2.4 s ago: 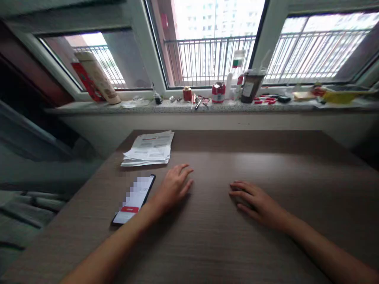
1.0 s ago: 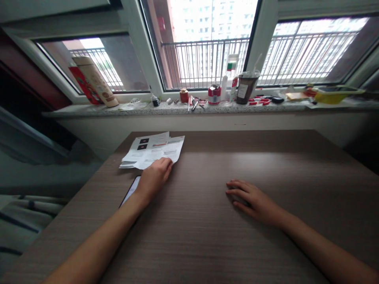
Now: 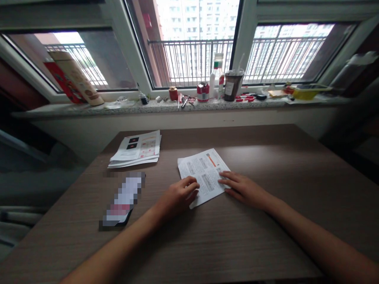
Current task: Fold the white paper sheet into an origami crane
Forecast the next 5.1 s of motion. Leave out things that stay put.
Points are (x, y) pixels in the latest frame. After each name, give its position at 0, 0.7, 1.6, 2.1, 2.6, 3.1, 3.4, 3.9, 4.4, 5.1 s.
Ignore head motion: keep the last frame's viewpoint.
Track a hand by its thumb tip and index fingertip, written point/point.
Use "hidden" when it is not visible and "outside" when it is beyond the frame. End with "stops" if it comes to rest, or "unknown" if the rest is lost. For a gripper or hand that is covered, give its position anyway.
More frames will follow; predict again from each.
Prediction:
white printed paper sheet: (205, 175) (206, 176) (208, 173) (210, 176) (211, 177) (211, 180) (212, 184) (212, 181) stops
left hand: (196, 192)/(199, 190) (200, 215)/(205, 188) (197, 206)/(203, 193) (193, 186)/(195, 190) (193, 183)/(195, 179) (194, 188)/(199, 180) (195, 187)/(199, 183) (195, 182)/(196, 172) (195, 179)/(194, 173) (195, 178)/(194, 173)
right hand: (228, 191)/(218, 182) (229, 195)/(220, 187) (235, 188)/(230, 189) (235, 184)/(229, 184) (232, 179)/(236, 183) (233, 184)/(224, 179) (230, 183)/(225, 182) (228, 180)/(225, 170) (227, 176)/(225, 170) (228, 173)/(226, 171)

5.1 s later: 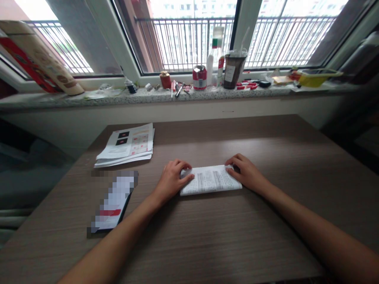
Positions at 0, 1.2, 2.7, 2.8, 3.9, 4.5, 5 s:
white printed paper sheet: (210, 179) (210, 179) (212, 178) (212, 178) (208, 179) (201, 177) (200, 181)
left hand: (193, 175)/(192, 170) (192, 175)/(194, 169) (211, 201)/(214, 180) (211, 202)/(215, 181) (199, 212)/(208, 191) (199, 217)/(205, 195) (209, 224)/(217, 202)
right hand: (228, 169)/(226, 167) (228, 168)/(226, 166) (228, 167)/(227, 166) (228, 167)/(228, 166) (216, 212)/(211, 180) (219, 202)/(209, 185) (219, 189)/(212, 184)

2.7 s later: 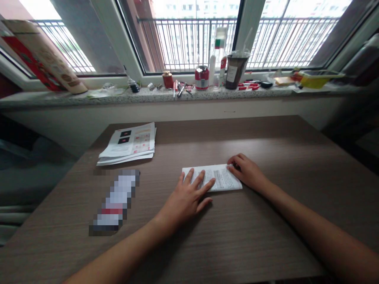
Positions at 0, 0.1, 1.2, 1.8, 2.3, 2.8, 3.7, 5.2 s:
white printed paper sheet: (213, 177) (213, 178) (209, 178) (202, 176) (202, 180) stops
left hand: (212, 200)/(216, 180) (213, 201)/(216, 180) (200, 211)/(209, 190) (200, 216)/(206, 194) (210, 222)/(218, 201) (207, 226)/(219, 209) (208, 223)/(219, 206) (205, 211)/(213, 196)
right hand: (230, 167)/(228, 166) (230, 167)/(229, 166) (217, 211)/(212, 179) (220, 201)/(210, 184) (220, 189)/(213, 183) (215, 178)/(216, 178) (213, 154)/(213, 156) (221, 207)/(221, 205)

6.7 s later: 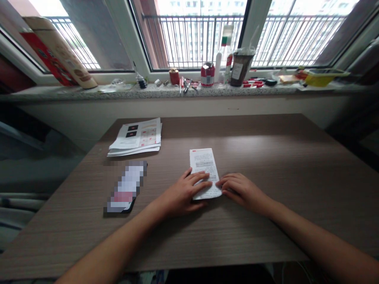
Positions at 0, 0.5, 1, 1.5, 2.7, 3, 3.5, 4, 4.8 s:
white printed paper sheet: (204, 170) (204, 171) (202, 171) (208, 172) (214, 170) (214, 169) (213, 170) (218, 178) (220, 184)
left hand: (204, 204)/(213, 185) (197, 193)/(210, 181) (200, 192)/(209, 180) (187, 181)/(200, 171) (196, 183)/(198, 183) (196, 182)/(197, 180) (192, 174)/(193, 170) (190, 169)/(191, 166) (202, 190)/(210, 187)
right hand: (224, 194)/(222, 194) (224, 196)/(220, 193) (229, 186)/(221, 182) (236, 180)/(227, 176) (225, 185)/(221, 181) (226, 184)/(221, 182) (237, 174)/(235, 170) (239, 165)/(239, 167) (233, 167)/(232, 167)

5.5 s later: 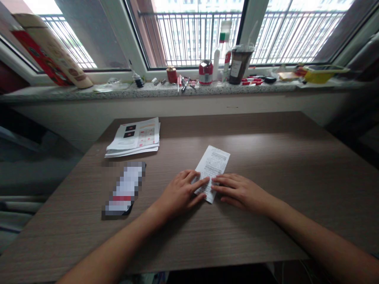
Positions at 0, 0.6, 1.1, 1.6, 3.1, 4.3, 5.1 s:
left hand: (205, 195)/(210, 179) (205, 195)/(210, 179) (208, 200)/(213, 182) (215, 219)/(224, 199) (215, 220)/(224, 198) (205, 199)/(211, 189) (199, 182)/(204, 178)
right hand: (223, 199)/(212, 189) (227, 217)/(211, 200) (233, 209)/(219, 200) (223, 184)/(223, 184) (217, 160)/(213, 159) (225, 196)/(218, 192) (223, 182)/(219, 182)

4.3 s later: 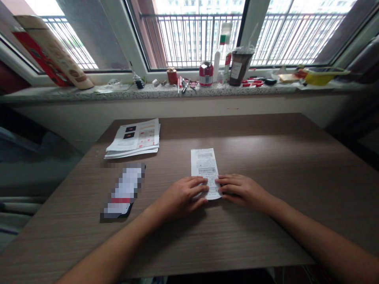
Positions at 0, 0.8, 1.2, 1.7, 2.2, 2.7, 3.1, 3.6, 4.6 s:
white printed paper sheet: (205, 172) (207, 170) (205, 166) (207, 166) (210, 178) stops
left hand: (205, 202)/(210, 191) (199, 184)/(204, 180) (199, 170)/(199, 164) (197, 167)/(200, 158) (201, 179)/(205, 168) (200, 173)/(201, 167) stops
right hand: (225, 198)/(218, 195) (223, 184)/(219, 184) (219, 168)/(220, 173) (217, 168)/(221, 169) stops

